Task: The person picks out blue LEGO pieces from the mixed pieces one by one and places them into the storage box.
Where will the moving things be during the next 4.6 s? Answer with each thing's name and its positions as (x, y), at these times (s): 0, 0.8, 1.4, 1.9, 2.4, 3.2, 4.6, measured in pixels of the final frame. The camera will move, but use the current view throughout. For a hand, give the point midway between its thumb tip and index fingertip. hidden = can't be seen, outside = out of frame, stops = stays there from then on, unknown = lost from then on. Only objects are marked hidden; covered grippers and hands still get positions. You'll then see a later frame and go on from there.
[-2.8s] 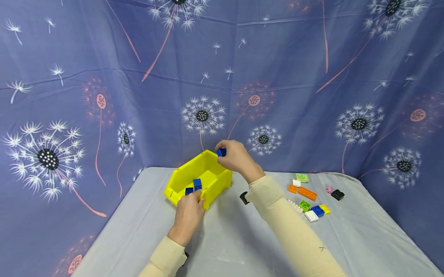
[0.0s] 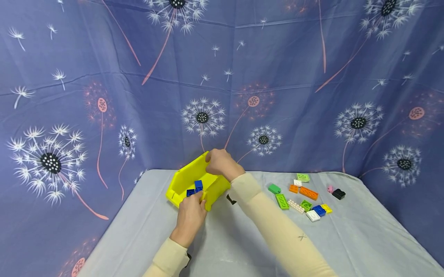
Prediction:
blue square LEGO brick: (319, 210) (319, 210) (319, 210) (319, 210) (317, 209) (315, 206) (319, 195)
right hand: (210, 165) (248, 162) (300, 177) (323, 198) (323, 210) (323, 214) (324, 201)

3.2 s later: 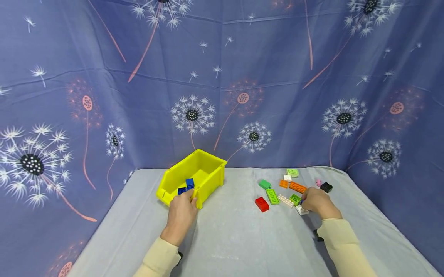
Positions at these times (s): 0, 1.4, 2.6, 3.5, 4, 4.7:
blue square LEGO brick: (303, 200) (307, 189) (291, 184) (264, 172) (243, 162) (212, 156)
right hand: (311, 207) (312, 195) (292, 187) (267, 172) (244, 163) (213, 158)

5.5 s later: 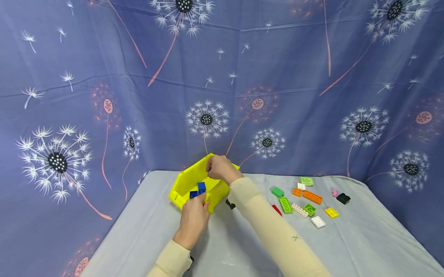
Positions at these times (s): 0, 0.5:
blue square LEGO brick: (213, 179) (205, 189)

